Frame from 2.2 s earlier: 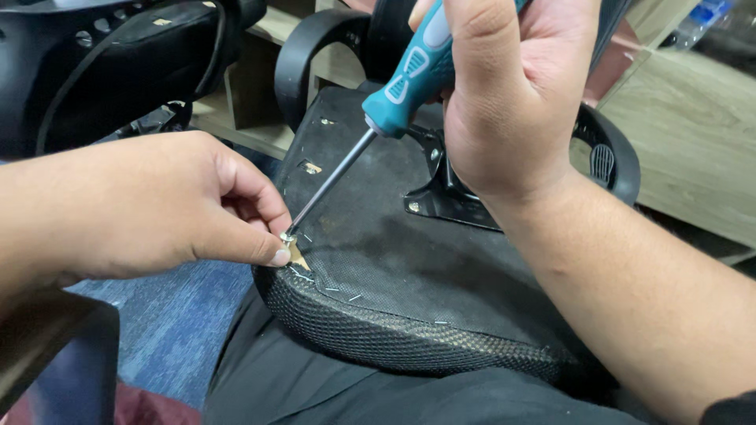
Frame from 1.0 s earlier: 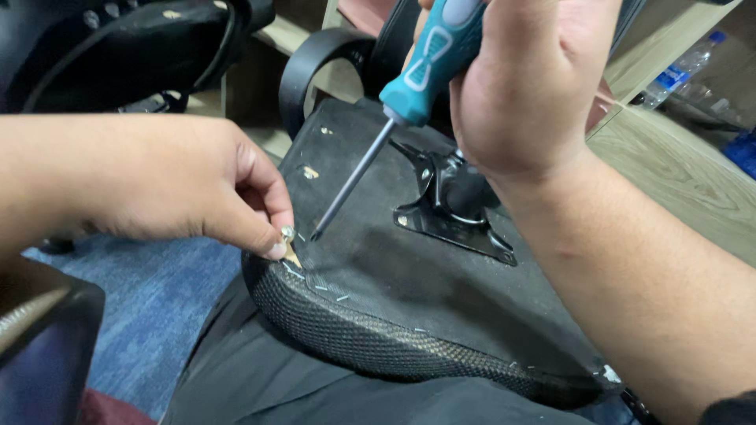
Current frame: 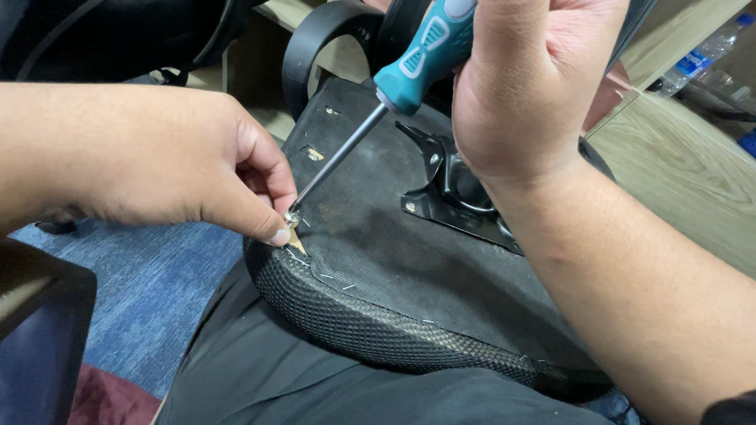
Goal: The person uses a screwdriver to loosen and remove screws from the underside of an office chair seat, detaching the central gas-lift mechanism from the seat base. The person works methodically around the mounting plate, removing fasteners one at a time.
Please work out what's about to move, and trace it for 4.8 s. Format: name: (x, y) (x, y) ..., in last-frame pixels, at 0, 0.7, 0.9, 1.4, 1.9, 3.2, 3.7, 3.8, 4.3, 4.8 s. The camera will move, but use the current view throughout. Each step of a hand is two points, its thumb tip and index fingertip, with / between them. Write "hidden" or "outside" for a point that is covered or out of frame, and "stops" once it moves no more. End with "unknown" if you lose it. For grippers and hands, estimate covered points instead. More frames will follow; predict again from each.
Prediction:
teal-handled screwdriver: (404, 83) (375, 66) (369, 58) (382, 35) (442, 14) (480, 40) (464, 45) (473, 44) (480, 40) (471, 42)
small metal screw: (292, 221) (287, 219) (288, 219) (296, 210) (314, 205) (296, 210) hidden hidden hidden hidden
left hand: (279, 239)/(262, 229) (269, 237)/(250, 227) (277, 241)/(268, 227) (309, 239)/(294, 223) (316, 227)/(307, 215) (295, 230)/(291, 231) (311, 234)/(294, 234) (315, 232)/(299, 235) (301, 226)/(287, 223) (307, 227)/(301, 227)
right hand: outside/(469, 30) outside/(447, 23) outside outside outside outside outside outside outside outside

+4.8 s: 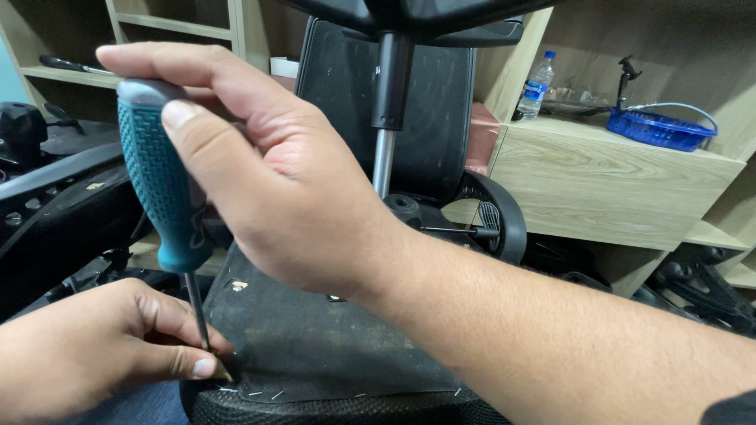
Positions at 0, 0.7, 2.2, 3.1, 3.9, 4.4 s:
teal-handled screwdriver: (180, 229) (183, 237) (191, 232) (186, 243) (189, 237) (203, 230)
left hand: (220, 367)/(221, 368) (221, 365)/(233, 358) (222, 361)/(250, 354) (215, 352)/(240, 331) (215, 138)/(198, 123) (262, 138)/(213, 152)
right hand: (163, 166)/(145, 108) (161, 180)/(144, 123) (144, 121)/(109, 83) (118, 171)/(140, 103) (205, 212)/(209, 102) (373, 277)/(369, 268)

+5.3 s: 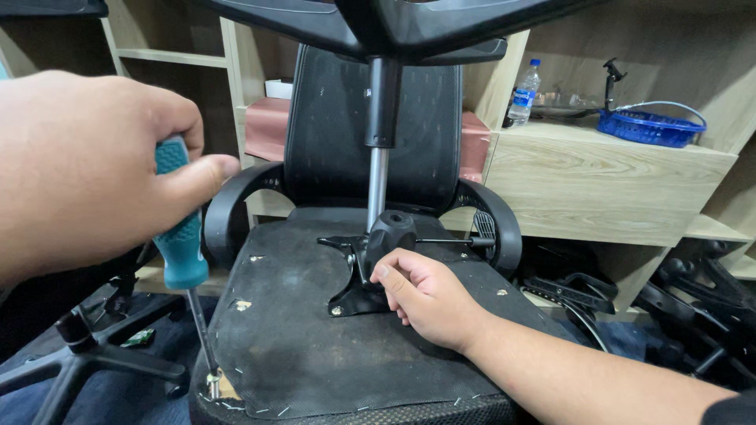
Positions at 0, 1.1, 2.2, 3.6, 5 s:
left hand: (231, 176)/(171, 180) (234, 180)/(159, 182) (191, 179)/(164, 191) (213, 197)/(198, 189) (226, 198)/(186, 204)
right hand: (379, 272)/(374, 285) (403, 251)/(419, 222) (401, 250)/(410, 225) (404, 249)/(412, 224) (402, 252)/(406, 229)

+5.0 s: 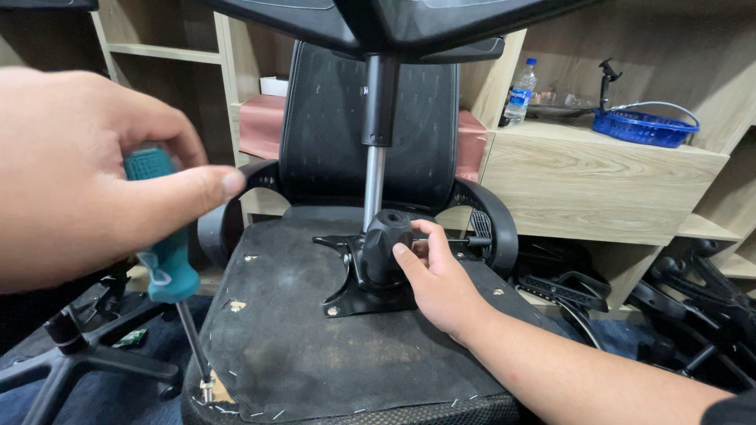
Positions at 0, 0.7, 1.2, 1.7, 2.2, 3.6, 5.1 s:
teal-handled screwdriver: (169, 267) (153, 269) (152, 266) (152, 269) (151, 269) (177, 268) (160, 272)
left hand: (217, 195)/(175, 201) (207, 187)/(153, 193) (205, 186)/(150, 187) (209, 186)/(154, 198) (205, 186)/(142, 189) (194, 206)/(186, 189) (172, 212)/(175, 177)

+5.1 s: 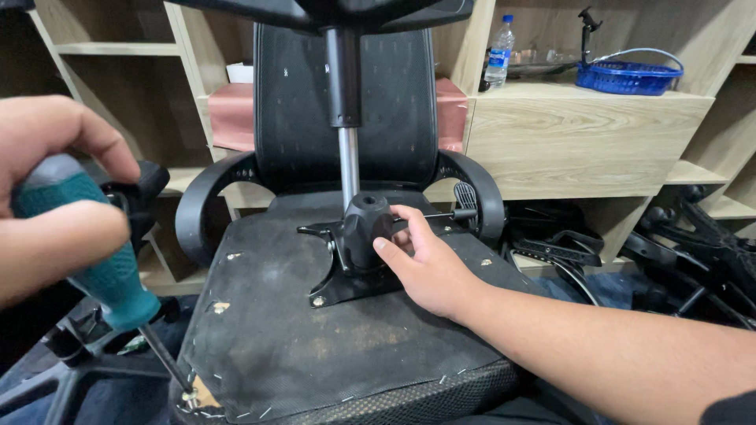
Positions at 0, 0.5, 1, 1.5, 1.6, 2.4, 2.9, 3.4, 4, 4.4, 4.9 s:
teal-handled screwdriver: (121, 293) (134, 290) (132, 294) (123, 300) (120, 300) (127, 306) (113, 296) (148, 304) (145, 285) (146, 303) (133, 290)
left hand: (124, 228)/(122, 191) (133, 217)/(124, 194) (144, 229)/(115, 207) (114, 225)/(117, 172) (142, 213)/(120, 194) (138, 187)/(176, 184) (136, 168)/(122, 180) (182, 135)/(205, 173) (160, 220)/(157, 186) (216, 160)/(210, 193) (160, 216)/(143, 187)

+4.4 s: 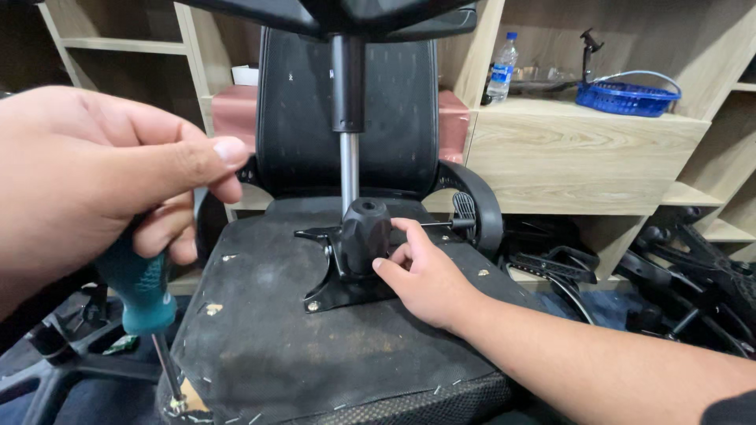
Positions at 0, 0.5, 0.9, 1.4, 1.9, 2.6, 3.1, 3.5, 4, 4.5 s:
teal-handled screwdriver: (145, 297) (131, 285) (127, 302) (132, 287) (95, 299) (125, 303) (113, 290) (146, 287) (145, 279) (135, 300)
left hand: (224, 160)/(216, 192) (164, 211)/(148, 182) (206, 173)/(181, 200) (151, 225)/(150, 193) (146, 196)/(110, 192) (166, 217)/(149, 202) (176, 207)/(128, 209) (177, 211)/(163, 187) (165, 202)/(151, 184) (201, 144)/(181, 194)

